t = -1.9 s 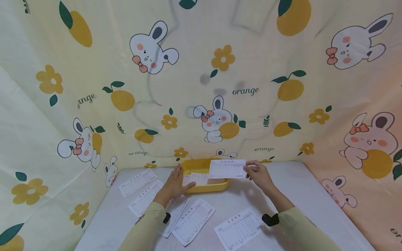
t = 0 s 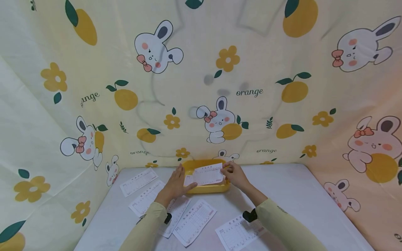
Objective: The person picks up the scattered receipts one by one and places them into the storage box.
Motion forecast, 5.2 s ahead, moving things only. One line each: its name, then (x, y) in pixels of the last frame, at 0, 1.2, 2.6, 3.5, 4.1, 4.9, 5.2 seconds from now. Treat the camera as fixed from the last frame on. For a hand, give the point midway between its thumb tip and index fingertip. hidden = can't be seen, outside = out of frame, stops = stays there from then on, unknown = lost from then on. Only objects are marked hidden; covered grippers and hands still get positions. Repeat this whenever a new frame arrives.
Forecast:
right hand: (226, 170) (228, 170) (244, 192) (252, 206) (253, 214) (253, 217) (255, 218)

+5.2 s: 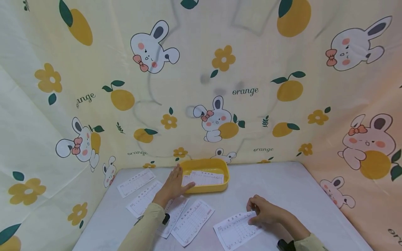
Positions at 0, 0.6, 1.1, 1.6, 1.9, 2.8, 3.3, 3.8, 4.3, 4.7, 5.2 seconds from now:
white paper receipt: (238, 229) (239, 225) (240, 219) (242, 216) (242, 209) (242, 189) (238, 178) (230, 173) (222, 171) (214, 171) (208, 171)
right hand: (253, 216) (255, 214) (256, 211) (256, 201) (259, 196) (261, 179) (259, 172) (250, 167) (240, 164) (233, 163) (225, 163)

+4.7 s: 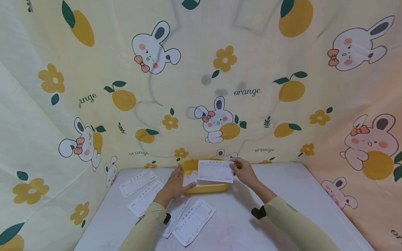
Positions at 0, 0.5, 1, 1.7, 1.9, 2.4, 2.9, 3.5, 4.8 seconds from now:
white paper receipt: (215, 171) (209, 171) (207, 172) (205, 180) stops
right hand: (234, 163) (226, 163) (224, 164) (223, 162) (225, 162) (226, 165) (223, 169) (222, 170) unknown

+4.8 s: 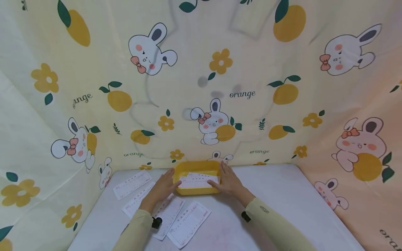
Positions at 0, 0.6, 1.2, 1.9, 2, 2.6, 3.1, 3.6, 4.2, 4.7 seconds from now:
left hand: (181, 176) (159, 176) (142, 180) (126, 185) (125, 186) (122, 189) (123, 190) (124, 191) (122, 190) (119, 187)

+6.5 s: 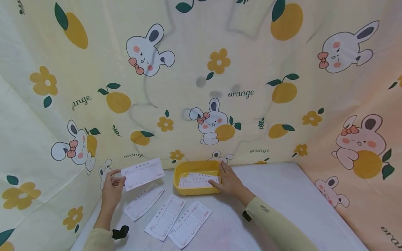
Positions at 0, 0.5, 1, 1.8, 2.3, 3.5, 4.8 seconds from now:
white paper receipt: (143, 174) (154, 173) (165, 173) (182, 175) (190, 175) (196, 178) (198, 180)
left hand: (126, 173) (137, 171) (150, 169) (169, 168) (178, 168) (185, 171) (162, 180)

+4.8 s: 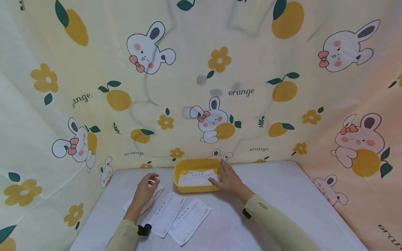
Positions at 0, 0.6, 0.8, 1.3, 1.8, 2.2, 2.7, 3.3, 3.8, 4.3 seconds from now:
left hand: (162, 178) (149, 182) (145, 185) (140, 192) (137, 200) (137, 203) (137, 206) (136, 206) (135, 206) (132, 200)

